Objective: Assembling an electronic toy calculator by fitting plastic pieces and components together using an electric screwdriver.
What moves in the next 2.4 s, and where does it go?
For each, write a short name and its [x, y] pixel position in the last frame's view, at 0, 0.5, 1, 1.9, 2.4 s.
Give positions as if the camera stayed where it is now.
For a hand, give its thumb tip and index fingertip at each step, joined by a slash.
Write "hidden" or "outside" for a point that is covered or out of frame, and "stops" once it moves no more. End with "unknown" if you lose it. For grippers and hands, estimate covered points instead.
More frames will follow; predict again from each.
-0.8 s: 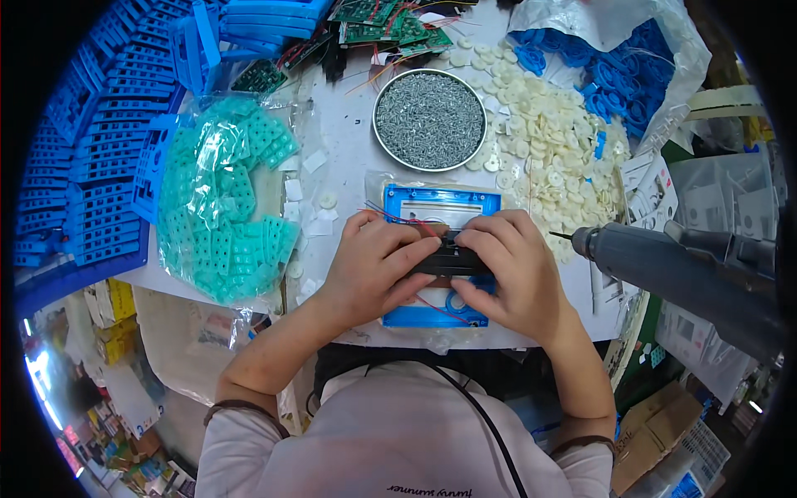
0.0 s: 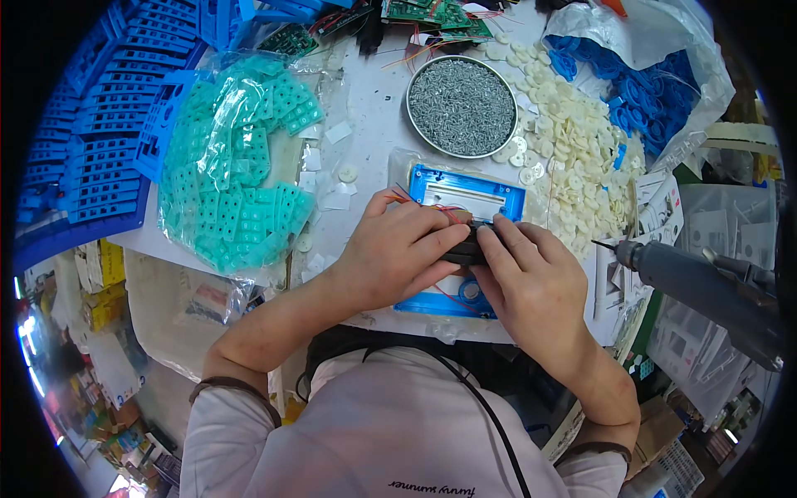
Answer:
black plastic housing with wired circuit board: [466, 245] [460, 248] [448, 251] [448, 252] [453, 255]
left hand: [447, 270]/[466, 232] [449, 277]/[462, 237] [432, 284]/[446, 240] stops
right hand: [489, 272]/[489, 229] [486, 275]/[483, 236] [478, 280]/[464, 239] [474, 280]/[458, 236] [473, 282]/[468, 236]

